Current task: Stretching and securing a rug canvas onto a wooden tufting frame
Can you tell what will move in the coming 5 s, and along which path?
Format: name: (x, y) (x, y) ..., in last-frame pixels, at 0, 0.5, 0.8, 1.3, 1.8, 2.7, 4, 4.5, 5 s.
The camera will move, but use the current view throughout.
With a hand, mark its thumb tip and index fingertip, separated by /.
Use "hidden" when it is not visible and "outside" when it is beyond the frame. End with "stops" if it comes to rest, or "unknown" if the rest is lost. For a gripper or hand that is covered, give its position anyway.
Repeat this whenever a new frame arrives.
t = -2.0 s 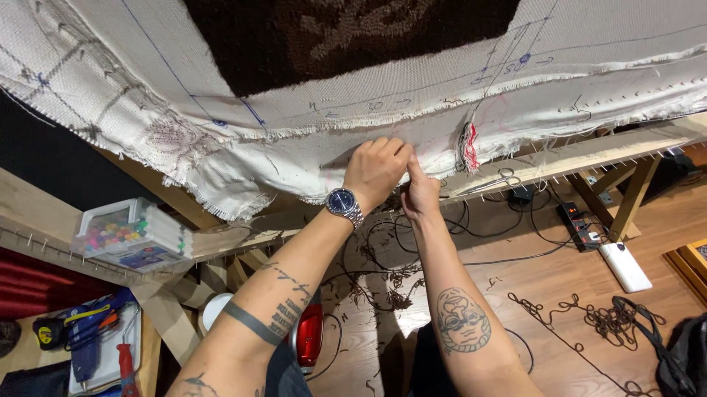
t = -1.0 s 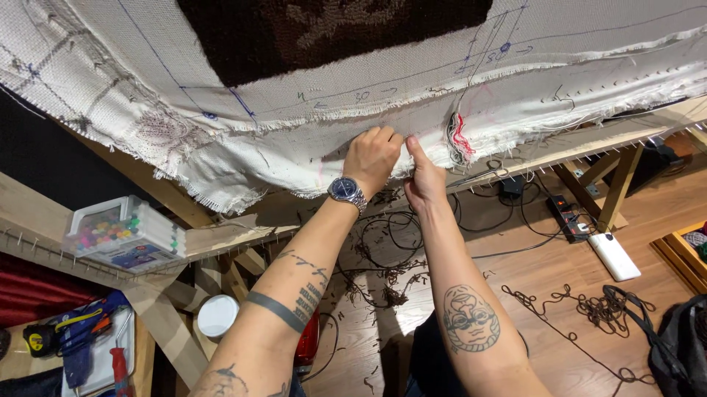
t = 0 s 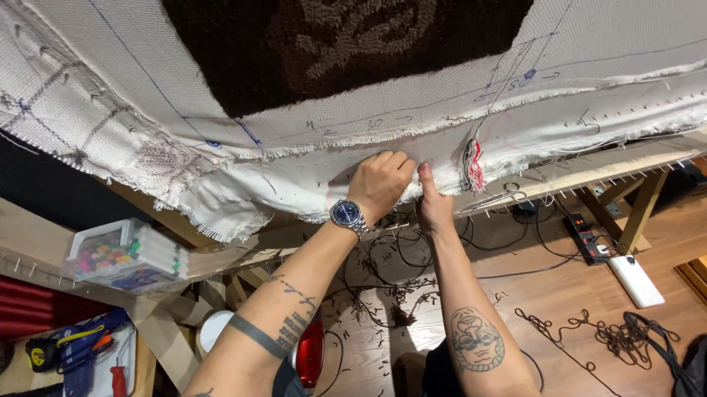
white rug canvas with tufted designs: (353, 97) (357, 111) (363, 114) (369, 105) (365, 98) (393, 106) (452, 29) hidden hidden
red, white and black yarn tassel: (473, 164) (473, 164) (473, 164) (473, 164) (473, 164) (481, 167) (533, 171) (500, 123) (564, 77)
left hand: (406, 169)/(402, 177) (422, 171)/(419, 173) (426, 169)/(421, 178) (424, 169)/(420, 176) (439, 167)/(436, 168) (438, 167)/(439, 172) (470, 170)/(467, 163) outside unknown
right hand: (425, 187)/(432, 176) (425, 184)/(429, 174) (439, 163)/(440, 164) (444, 179)/(445, 171) (443, 172)/(441, 166) (486, 147)/(487, 144) (566, 52)/(578, 32) outside outside

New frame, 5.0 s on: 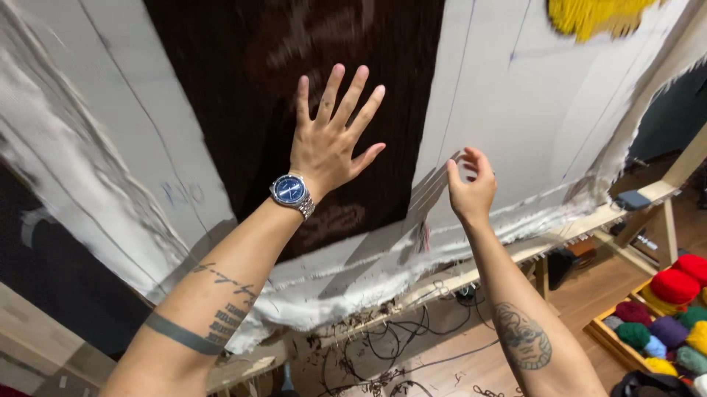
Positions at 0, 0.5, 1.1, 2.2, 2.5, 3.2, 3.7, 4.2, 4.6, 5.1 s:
white rug canvas with tufted designs: (353, 143) (353, 143) (353, 143) (353, 143) (353, 143) (353, 143) (342, 196) (324, 206) stops
right hand: (452, 161)/(464, 150) outside unknown

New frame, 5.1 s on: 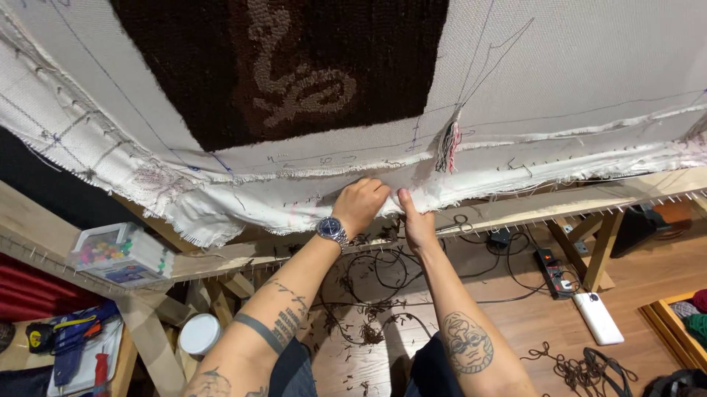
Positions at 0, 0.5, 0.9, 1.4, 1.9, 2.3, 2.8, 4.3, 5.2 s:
white rug canvas with tufted designs: (342, 105) (339, 105) (348, 118) (347, 120) (345, 114) (350, 119) (351, 130) (352, 116) (359, 126)
left hand: (381, 194)/(381, 198) (385, 192)/(383, 196) (399, 194)/(402, 192) (398, 188)/(396, 194) (397, 190)/(393, 194) (411, 193)/(412, 190) (405, 191)/(408, 192) (416, 184)/(420, 184) (428, 181)/(428, 185)
right hand: (400, 207)/(412, 205) (400, 204)/(405, 204) (406, 194)/(418, 188) (411, 188)/(419, 187) (410, 201)/(420, 197) (409, 193)/(418, 191) (424, 198)/(431, 198) (433, 188)/(438, 185) (444, 176)/(445, 180)

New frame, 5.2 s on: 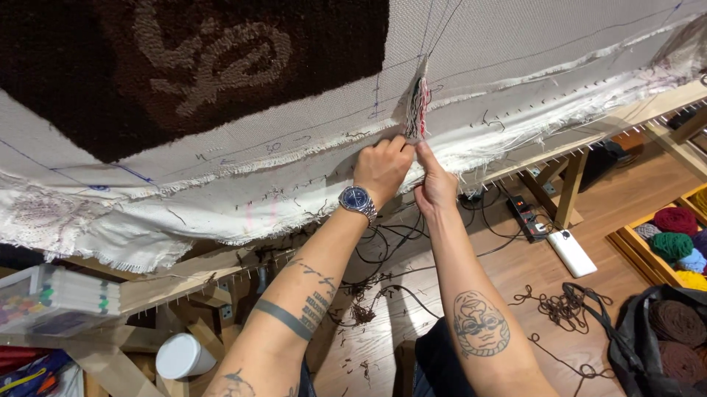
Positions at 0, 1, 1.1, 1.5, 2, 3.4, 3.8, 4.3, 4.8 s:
white rug canvas with tufted designs: (309, 105) (326, 107) (329, 108) (333, 108) (336, 104) (346, 99) (348, 96) (351, 99) (355, 92)
left hand: (402, 155)/(403, 160) (414, 155)/(417, 156) (417, 155)/(418, 156) (420, 150)/(419, 153) (421, 150)/(424, 147) (427, 150)/(431, 153) (430, 151)/(434, 151) (450, 143)/(451, 149) (442, 142)/(448, 148)
right hand: (420, 146)/(421, 150) (427, 152)/(422, 147) (434, 150)/(433, 146) (441, 147)/(433, 148) (441, 156)/(432, 152) (457, 150)/(447, 147) (455, 153)/(444, 151) (470, 143)/(459, 142) (470, 149)/(458, 146)

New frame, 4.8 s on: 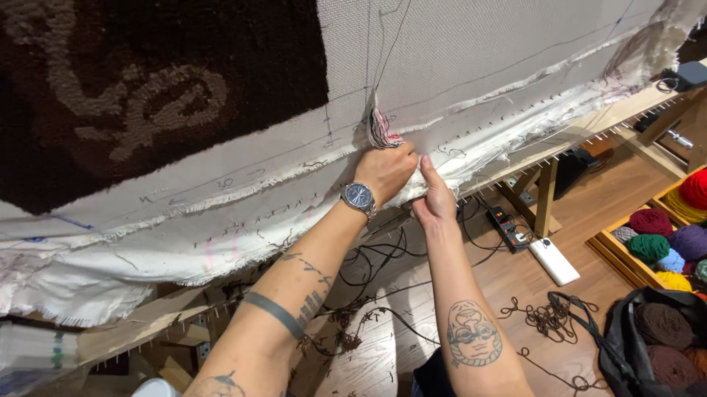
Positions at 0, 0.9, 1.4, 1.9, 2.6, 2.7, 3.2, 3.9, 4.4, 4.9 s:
white rug canvas with tufted designs: (298, 121) (274, 129) hidden hidden hidden hidden hidden hidden hidden hidden
left hand: (402, 163)/(407, 168) (379, 204)/(381, 190) unknown
right hand: (433, 167)/(423, 164) (436, 170)/(430, 169) outside unknown

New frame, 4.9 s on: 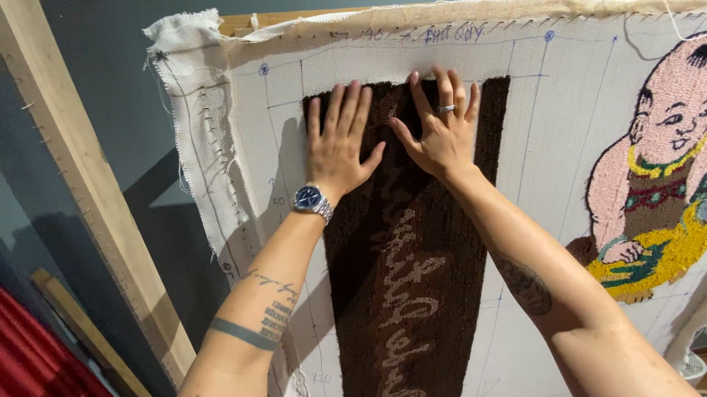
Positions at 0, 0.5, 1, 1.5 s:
left hand: (387, 141)/(367, 89) (406, 134)/(393, 82) (361, 181)/(327, 140) (405, 303)/(423, 273)
right hand: (391, 122)/(412, 74) (416, 139)/(439, 90) (417, 154)/(440, 104) (444, 272)/(443, 241)

